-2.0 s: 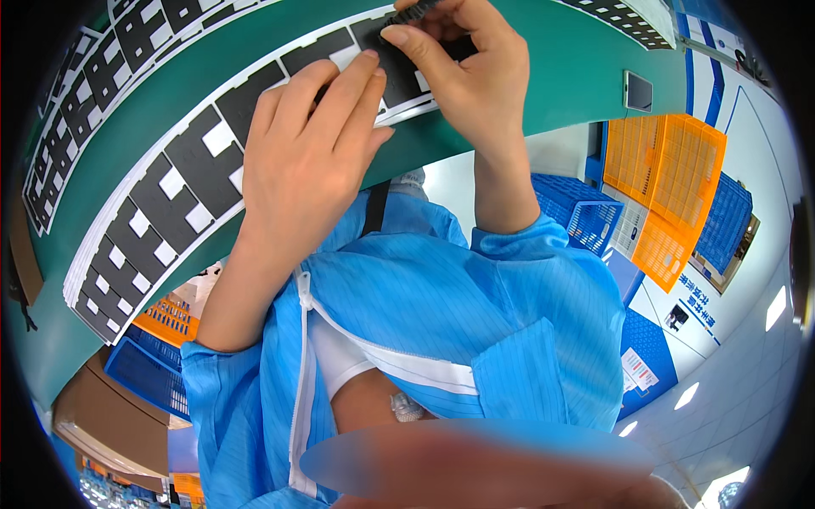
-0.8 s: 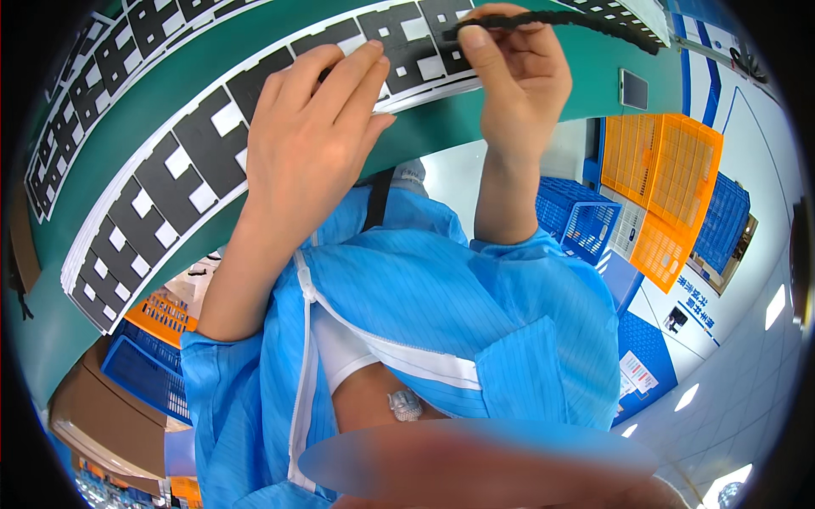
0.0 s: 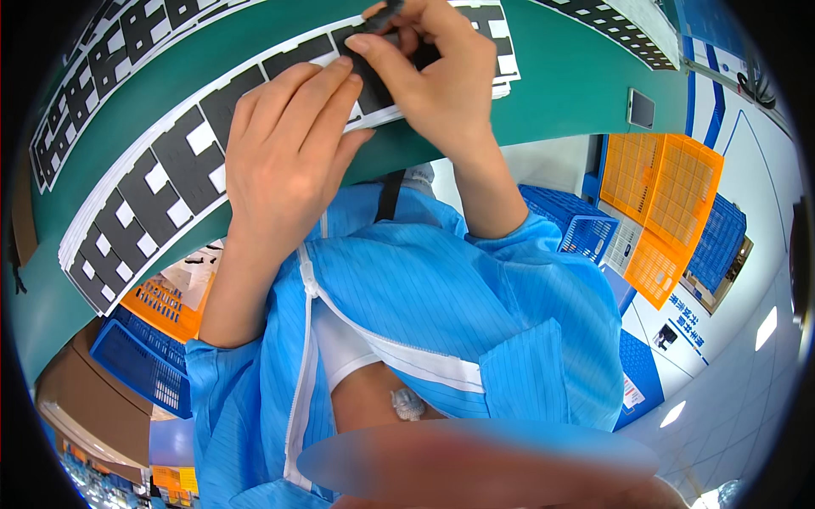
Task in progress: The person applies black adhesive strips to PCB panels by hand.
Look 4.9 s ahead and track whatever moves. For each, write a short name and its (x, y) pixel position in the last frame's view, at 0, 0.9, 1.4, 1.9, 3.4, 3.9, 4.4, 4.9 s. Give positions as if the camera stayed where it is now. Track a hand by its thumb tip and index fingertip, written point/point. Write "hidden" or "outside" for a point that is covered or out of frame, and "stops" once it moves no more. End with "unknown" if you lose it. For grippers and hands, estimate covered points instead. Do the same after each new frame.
black stick of stacked adhesive pieces: (386, 11) (551, 29) (358, 10) (374, 8) (241, 55) (330, 23) (312, 47) (256, 48)
left hand: (351, 134)/(349, 82) (357, 132)/(359, 78) (310, 152)/(292, 97) (312, 150)/(294, 97) (257, 170)/(226, 127) (253, 169)/(225, 119) (255, 172)/(226, 120) (213, 188)/(173, 141)
right hand: (366, 40)/(390, 27) (438, 49)/(460, 13) (309, 59)/(331, 39) (320, 54)/(341, 31) (220, 112)/(239, 83) (266, 128)/(288, 91) (265, 143)/(282, 106) (224, 119)/(226, 88)

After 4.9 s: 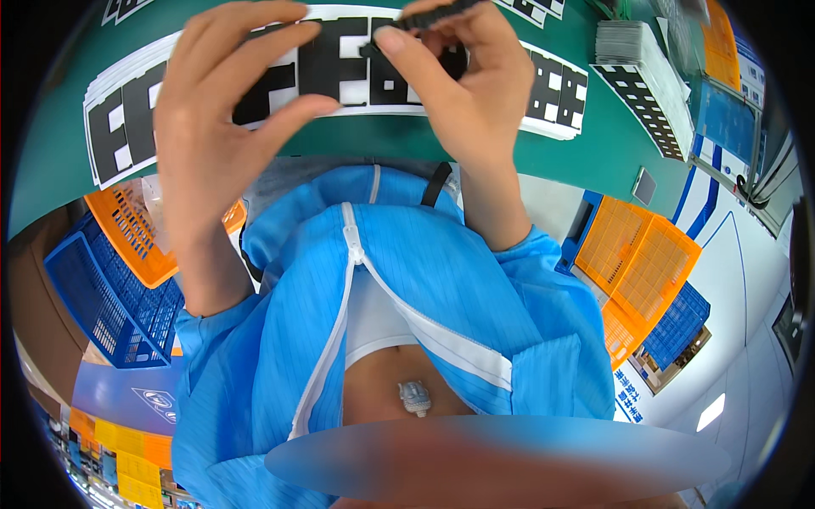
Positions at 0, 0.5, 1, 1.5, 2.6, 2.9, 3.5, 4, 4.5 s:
black stick of stacked adhesive pieces: (448, 10) (363, 2) (427, 6) (403, 16) outside outside outside outside (329, 115)
left hand: (315, 100)/(323, 31) (298, 100)/(295, 36) (299, 108)/(296, 36) (302, 110)/(297, 36) (253, 113)/(212, 50) (255, 135)/(214, 48) (240, 130)/(191, 42) (224, 141)/(175, 63) (245, 116)/(202, 41)
right hand: (377, 44)/(401, 22) (330, 25)/(367, 21) (338, 74)/(359, 42) (327, 82)/(359, 56) (296, 8)/outside (277, 87)/(287, 55) (222, 38)/(251, 17) (273, 86)/(285, 56) (300, 82)/(301, 55)

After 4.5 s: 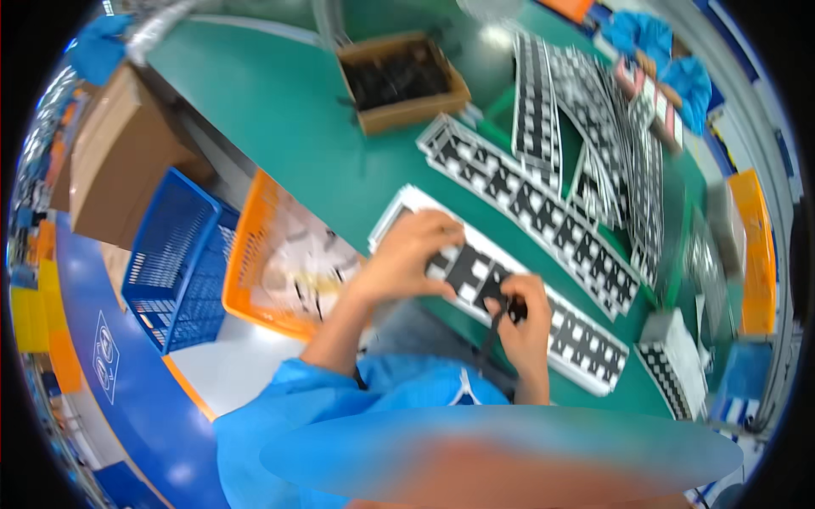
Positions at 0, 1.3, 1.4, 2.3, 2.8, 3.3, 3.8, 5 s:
black stick of stacked adhesive pieces: (494, 330) (565, 287) (559, 296) (582, 283) (539, 231) (545, 233) (520, 262) (489, 265)
left hand: (452, 297)/(464, 237) (470, 305)/(485, 264) (471, 304)/(486, 261) (471, 310)/(484, 270) (438, 250)/(444, 221) (441, 251)/(446, 223) (441, 252)/(447, 224) (451, 242)/(441, 225)
right hand: (489, 302)/(502, 289) (512, 285)/(523, 272) (504, 293)/(511, 281) (515, 285)/(532, 272) (472, 248)/(484, 236) (482, 249)/(494, 237) (458, 285)/(462, 267) (463, 281)/(465, 270)

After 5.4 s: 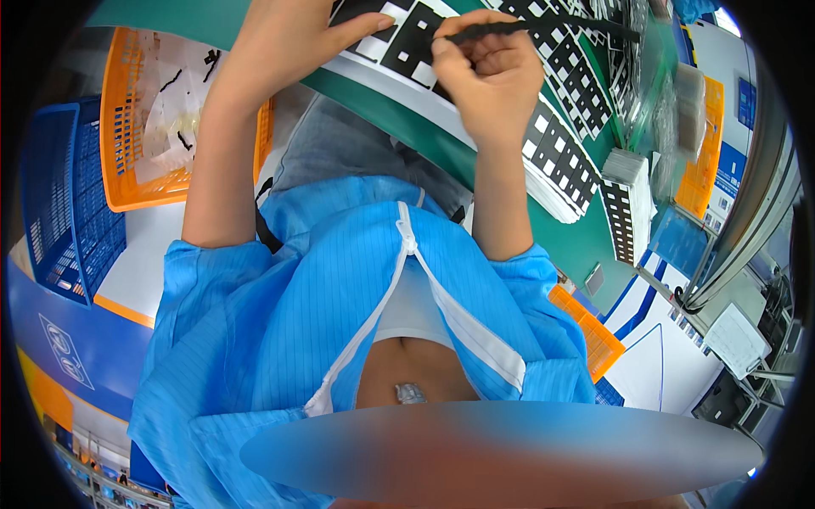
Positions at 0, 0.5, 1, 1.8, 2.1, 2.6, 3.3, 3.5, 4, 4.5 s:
black stick of stacked adhesive pieces: (545, 22) outside outside outside outside hidden hidden hidden outside hidden
left hand: (383, 14)/outside outside (338, 2)/outside outside outside outside outside outside outside outside
right hand: (422, 46)/(446, 26) outside (363, 1)/outside (349, 38)/(348, 16) (360, 31)/(369, 0) outside outside outside (293, 21)/outside outside

